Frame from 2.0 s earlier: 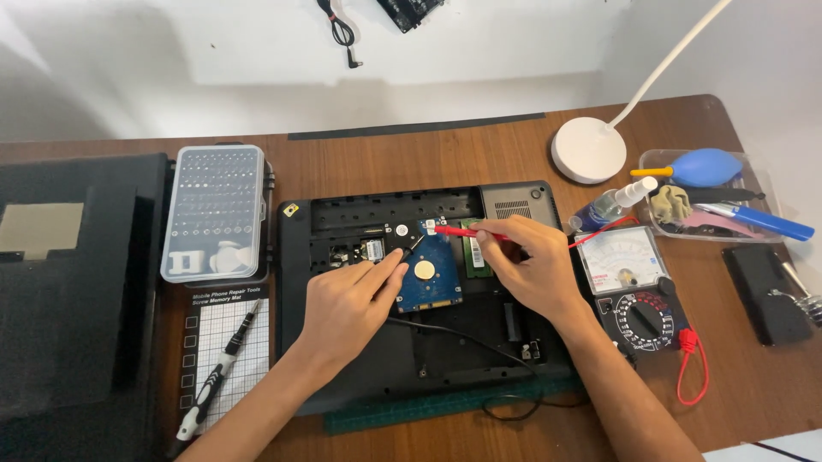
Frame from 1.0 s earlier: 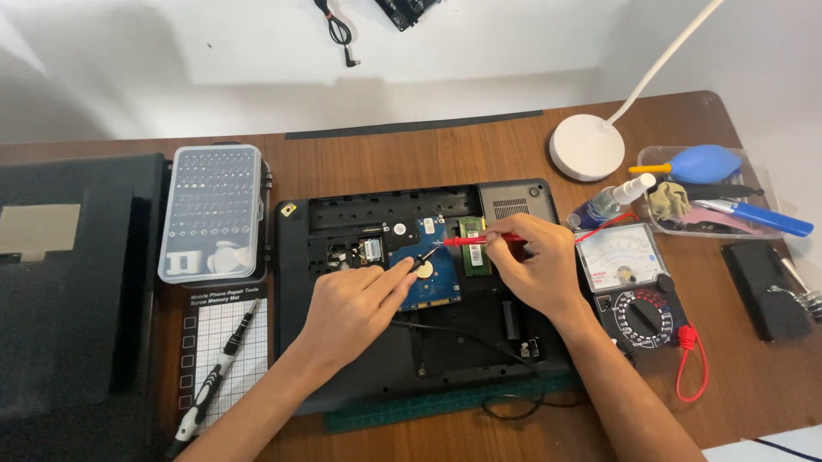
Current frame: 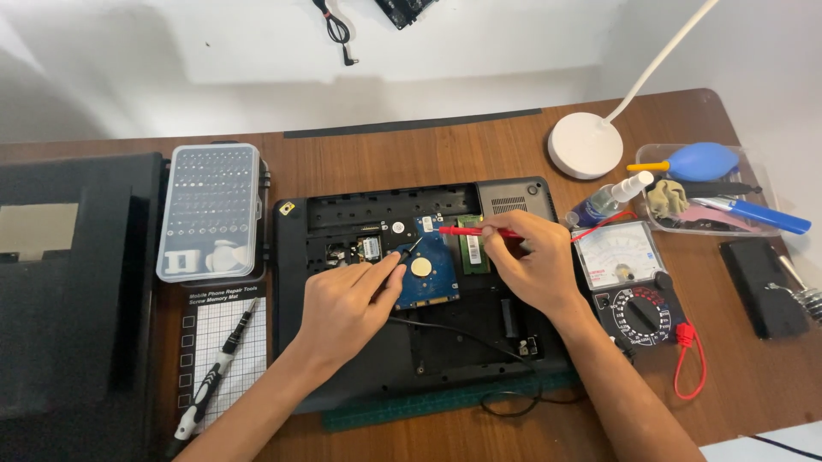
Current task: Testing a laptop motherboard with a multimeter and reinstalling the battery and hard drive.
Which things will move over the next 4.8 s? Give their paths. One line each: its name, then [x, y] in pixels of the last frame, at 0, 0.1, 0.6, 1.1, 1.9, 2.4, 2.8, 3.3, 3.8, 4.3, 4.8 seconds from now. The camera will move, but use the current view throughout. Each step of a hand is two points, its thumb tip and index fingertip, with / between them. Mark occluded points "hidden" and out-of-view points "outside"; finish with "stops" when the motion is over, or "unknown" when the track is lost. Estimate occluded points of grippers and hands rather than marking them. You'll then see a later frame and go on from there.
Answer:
red multimeter probe: [477, 231] [475, 232] [466, 243] [462, 241] [453, 249] [447, 249] [448, 247] [444, 249] [443, 251] [447, 245] [445, 252]
black multimeter probe: [399, 261] [397, 265] [389, 274] [380, 276] [376, 275] [376, 273] [372, 274] stops
left hand: [396, 267]/[399, 261] [396, 267]/[397, 262] [394, 270]/[395, 265] [377, 274]/[379, 276] [372, 272]/[376, 277] [369, 273]/[371, 277] [366, 273]/[370, 275] stops
right hand: [487, 223]/[477, 230] [485, 224]/[476, 229] [470, 236]/[464, 238] [471, 237]/[461, 236] [465, 246]/[452, 240] [458, 249]/[448, 241] [462, 247]/[450, 240] [457, 250]/[445, 241] [454, 255]/[443, 245] [462, 245]/[449, 238] [461, 249]/[446, 240]

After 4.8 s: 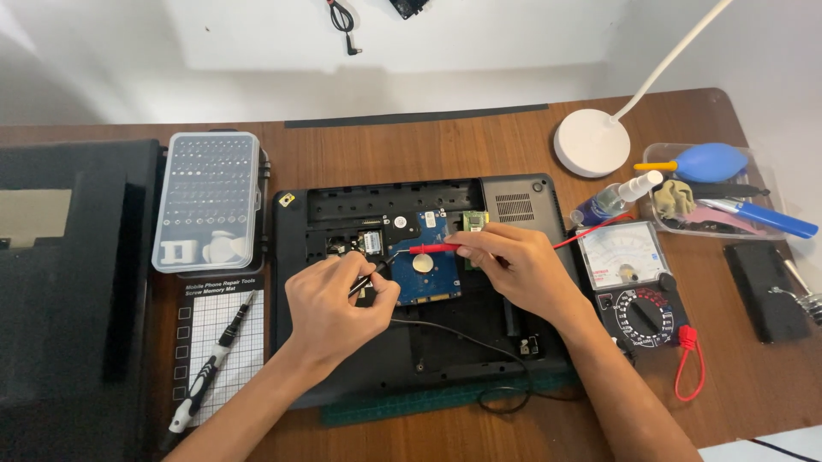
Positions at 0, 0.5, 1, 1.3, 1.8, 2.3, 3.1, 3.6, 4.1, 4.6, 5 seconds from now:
red multimeter probe: [448, 248] [452, 245] [455, 247] [459, 234] [466, 237] [467, 240] [473, 237] [470, 236] [466, 236] [478, 229] [479, 239]
black multimeter probe: [372, 273] [380, 279] [381, 277] [392, 262] [394, 261] [397, 259] [405, 252] [401, 246] [402, 247] [413, 255] [415, 255]
left hand: [366, 273]/[370, 275] [374, 280]/[381, 278] [375, 278]/[382, 275] [388, 265]/[394, 262] [394, 263]/[398, 261] [396, 263]/[399, 255] [401, 263]/[406, 248] [398, 259]/[402, 247] [398, 261]/[403, 245] [404, 269]/[415, 254] [405, 269]/[414, 254]
right hand: [465, 245]/[449, 235] [472, 241]/[452, 236] [479, 239]/[452, 237] [479, 228]/[462, 229] [475, 232]/[469, 235] [472, 233]/[470, 237] [473, 233]/[472, 231] [470, 234]/[466, 228] [470, 234]/[463, 226] [474, 224]/[474, 224] [475, 231]/[476, 235]

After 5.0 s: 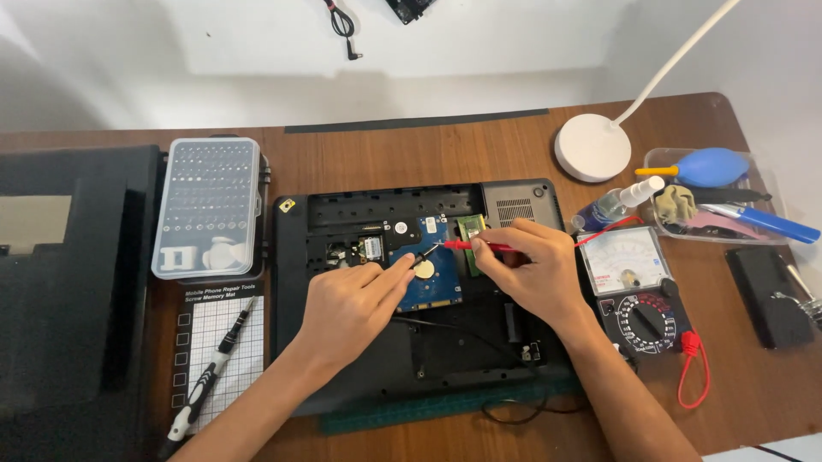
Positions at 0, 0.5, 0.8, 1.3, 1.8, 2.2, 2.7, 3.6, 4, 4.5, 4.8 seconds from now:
left hand: [405, 276]/[414, 260] [407, 275]/[416, 263] [403, 268]/[418, 252] [422, 252]/[427, 240] [417, 246]/[425, 238] [415, 248]/[423, 238] [413, 246]/[420, 236] [419, 253]/[429, 245] [420, 254]/[429, 244] [419, 258]/[429, 252] [418, 262]/[428, 262]

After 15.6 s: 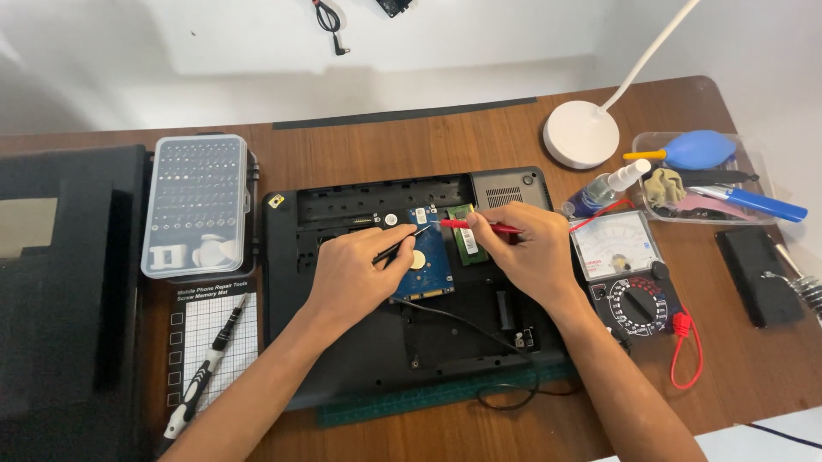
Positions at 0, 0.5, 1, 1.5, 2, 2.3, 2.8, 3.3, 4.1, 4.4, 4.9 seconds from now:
red multimeter probe: [478, 226] [476, 229] [476, 225] [473, 223] [473, 223] [464, 223] [455, 225] [463, 225] [475, 224] stops
right hand: [470, 216]/[471, 221] [471, 218]/[473, 225] [469, 215]/[470, 220] [469, 214]/[467, 216] [468, 215]/[467, 216] [465, 226]/[458, 214] [462, 229]/[452, 214] [467, 227]/[459, 216] [477, 218]/[470, 216] stops

